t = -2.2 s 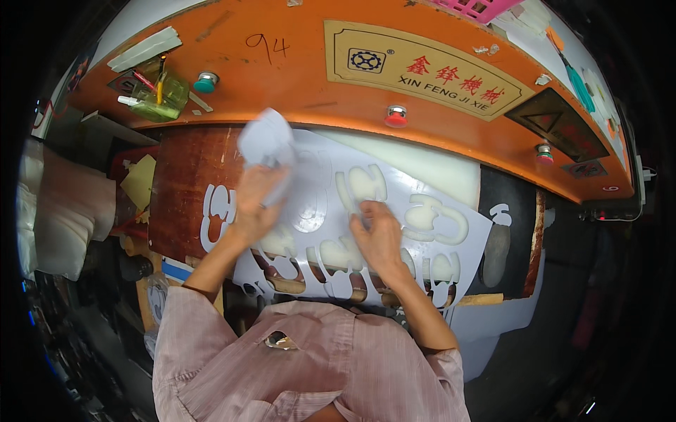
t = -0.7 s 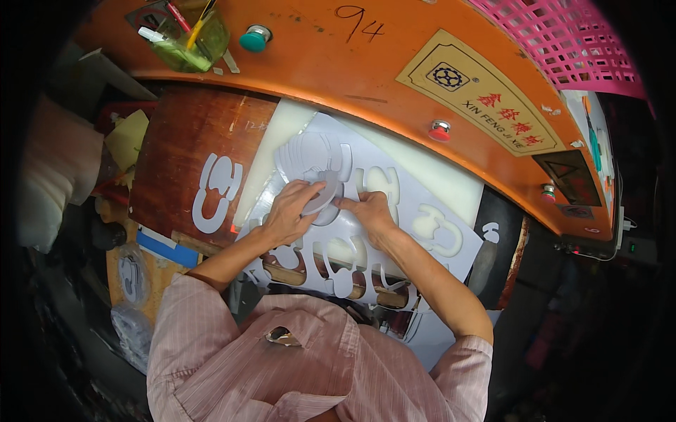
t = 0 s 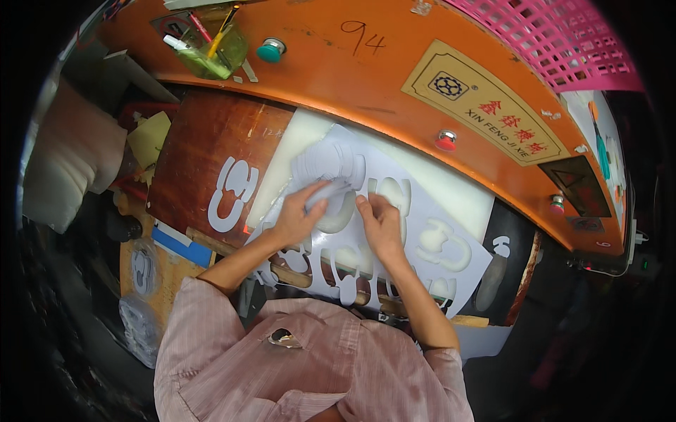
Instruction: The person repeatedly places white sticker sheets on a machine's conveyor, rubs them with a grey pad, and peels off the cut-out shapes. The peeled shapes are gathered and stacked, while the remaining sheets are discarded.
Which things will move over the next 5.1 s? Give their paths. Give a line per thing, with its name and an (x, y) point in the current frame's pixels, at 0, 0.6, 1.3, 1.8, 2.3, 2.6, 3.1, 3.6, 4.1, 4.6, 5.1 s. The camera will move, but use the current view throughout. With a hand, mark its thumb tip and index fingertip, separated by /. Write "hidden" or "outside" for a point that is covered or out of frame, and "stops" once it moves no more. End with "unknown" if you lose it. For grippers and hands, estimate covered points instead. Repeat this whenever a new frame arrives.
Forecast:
stack of white U-shaped cut-outs: (326, 174) (282, 124) (298, 147) (320, 150) (316, 162) (301, 183) (264, 201) (214, 192) (227, 197) (230, 201) (239, 193)
white sheet with cut-out holes: (364, 224) (363, 226) (359, 235) (359, 235) (359, 235) (359, 235) (359, 235) (359, 235) (359, 235) (359, 235) (358, 246)
left hand: (328, 206)/(326, 184) (281, 113)/(286, 116) (305, 164)/(309, 108) (337, 163)/(339, 117) (328, 160)/(333, 152) (300, 172)/(310, 172) (230, 185)/(247, 186) (185, 226)/(187, 204) (219, 236)/(197, 200) (227, 230)/(201, 196) (230, 226)/(210, 194)
right hand: (357, 201)/(359, 208) (335, 207)/(346, 222) (330, 197)/(364, 170) (310, 213)/(329, 191) (300, 221)/(312, 206) (314, 222)/(344, 173) (268, 239)/(273, 221) (240, 189)/(225, 175) (240, 177)/(240, 164) (229, 186)/(228, 171) (321, 209)/(323, 199)

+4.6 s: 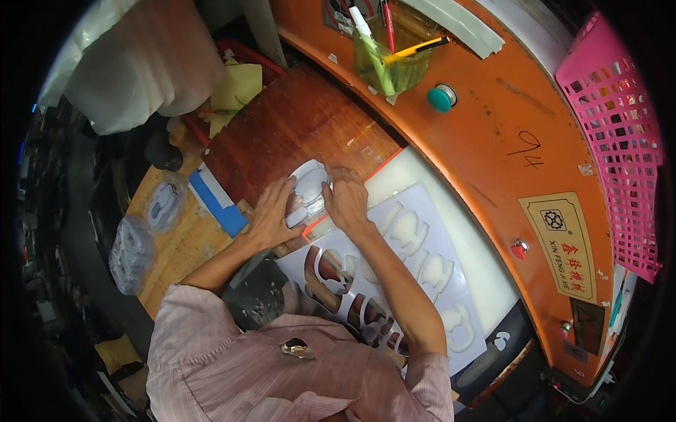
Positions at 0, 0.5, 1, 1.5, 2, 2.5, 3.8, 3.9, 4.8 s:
white sheet with cut-out holes: (389, 274) (388, 280) (382, 282) (370, 286) (344, 342) outside (259, 357) stops
left hand: (299, 223)/(289, 177) (303, 221)/(299, 180) (360, 251)/(356, 243) (410, 315)/(395, 314) (383, 387)/(378, 380) outside (347, 371)/(343, 370) (357, 371)/(353, 369) outside/(376, 420)
right hand: (325, 184)/(331, 168) (410, 253)/(415, 244) (470, 362)/(477, 366) (434, 404)/(434, 401) outside outside (343, 409)/(343, 406) (359, 408)/(358, 405) outside/(412, 421)

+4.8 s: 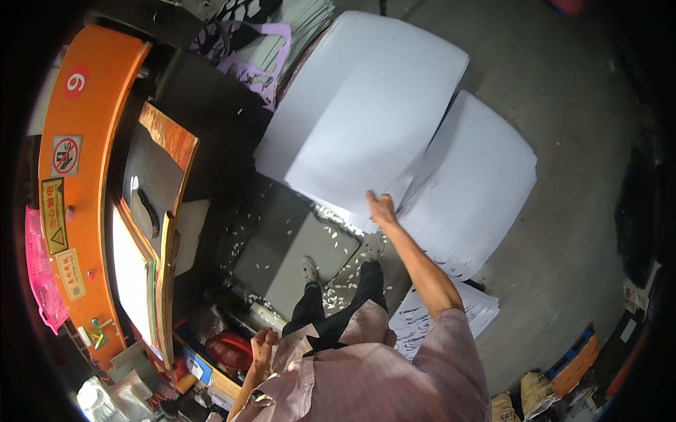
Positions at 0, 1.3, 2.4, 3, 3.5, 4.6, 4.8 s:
plain glossy white sheet: (370, 116) (158, 351) (133, 292) (133, 306) (128, 297) (117, 264) (117, 264)
left hand: (272, 331)/(274, 331) (114, 384)/(114, 381) (132, 348)/(136, 345) (124, 341)/(124, 340) (127, 334)/(121, 331) (114, 317)/(109, 313) (111, 314)/(106, 310)
right hand: (367, 190)/(372, 205) (194, 347)/(192, 339) (124, 289)/(131, 282) (112, 291)/(110, 282) (115, 290)/(109, 278) (114, 249)/(107, 226) (114, 248)/(108, 224)

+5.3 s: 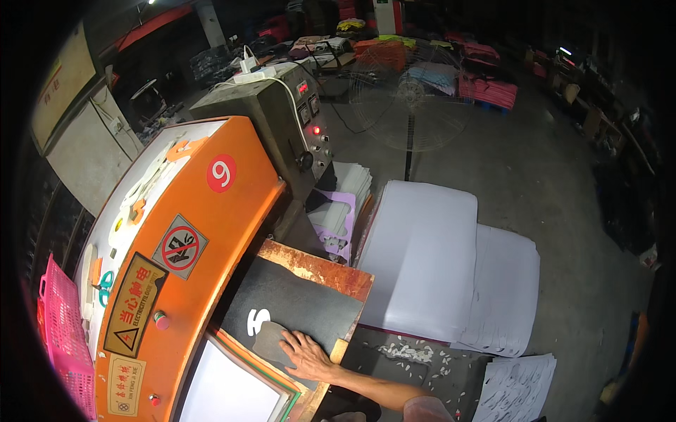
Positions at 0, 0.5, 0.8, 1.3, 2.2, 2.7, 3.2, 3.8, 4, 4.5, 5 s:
grey sole-shaped pad: (279, 345) (279, 345) (279, 345) (279, 345) (286, 359) (229, 418) outside outside outside outside outside
sliding wooden tray with white cutting board: (235, 385) (235, 385) (235, 385) (235, 385) (235, 385) (235, 385) (235, 385) (235, 385) (235, 385) outside outside

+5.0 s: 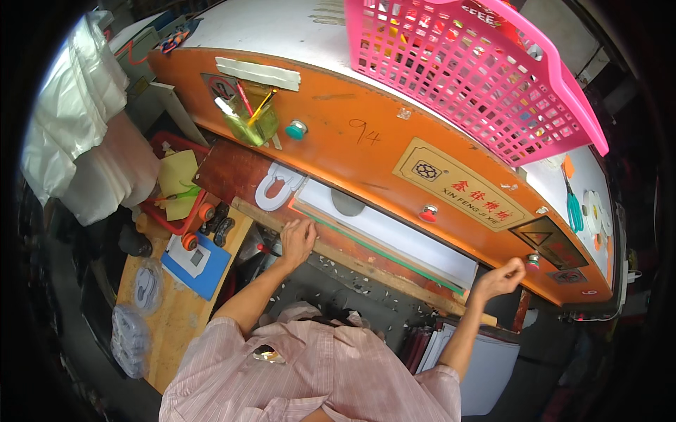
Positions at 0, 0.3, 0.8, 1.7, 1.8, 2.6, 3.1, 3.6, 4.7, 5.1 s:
grey sole-shaped pad: (348, 202) hidden hidden (313, 236) (333, 245) (371, 237) hidden hidden (413, 276) (411, 270)
sliding wooden tray with white cutting board: (370, 245) (381, 232) (387, 237) (348, 262) (348, 262) (365, 260) (403, 238) (406, 253) (373, 264) (380, 272)
left hand: (311, 225)/(312, 222) (329, 202)/(328, 202) (330, 209)/(328, 209) (280, 246)/(282, 241) (276, 253)/(278, 248) (312, 272)/(313, 268) (349, 220)/(348, 220) (351, 228)/(348, 226) (300, 303)/(301, 299) (326, 297)/(327, 295)
right hand: (514, 258)/(508, 259) (511, 258)/(506, 261) (425, 266)/(430, 262) (309, 258)/(324, 240) (328, 265)/(341, 249) (392, 257)/(404, 252) (508, 267)/(506, 268) (441, 279)/(444, 274) (396, 302)/(411, 288) (395, 292)/(408, 280)

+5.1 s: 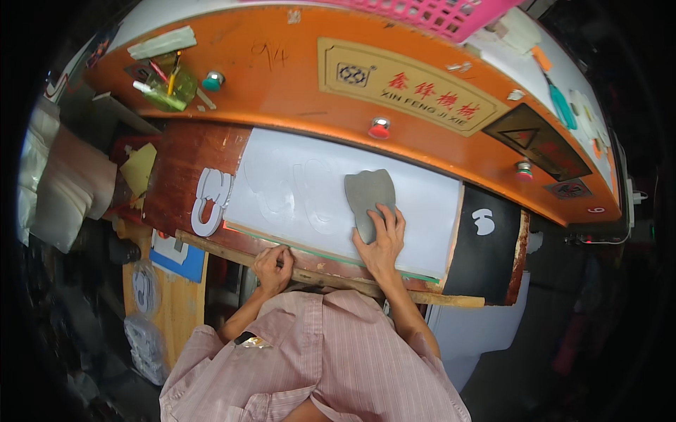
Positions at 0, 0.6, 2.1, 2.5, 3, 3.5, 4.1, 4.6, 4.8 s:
grey sole-shaped pad: (371, 203) (412, 160) (397, 231) (424, 230) (449, 199) hidden hidden (469, 247) (448, 267)
sliding wooden tray with white cutting board: (336, 211) (364, 177) (360, 218) (360, 218) (363, 199) (392, 174) (380, 188) (410, 226) (404, 246)
left hand: (286, 252)/(286, 248) (309, 172)/(308, 173) (287, 276)/(286, 275) (289, 265)/(289, 263) (302, 213)/(301, 211) (324, 152)/(321, 157) (320, 175)/(317, 168) (346, 265)/(351, 250) (368, 304)/(377, 289)
right hand: (358, 232)/(370, 215) (503, 189)/(502, 191) (389, 260)/(400, 239) (409, 256)/(423, 241) (498, 198)/(497, 200) (477, 206)/(479, 203) (428, 227)/(434, 220) (441, 274)/(465, 260) (426, 284)/(447, 265)

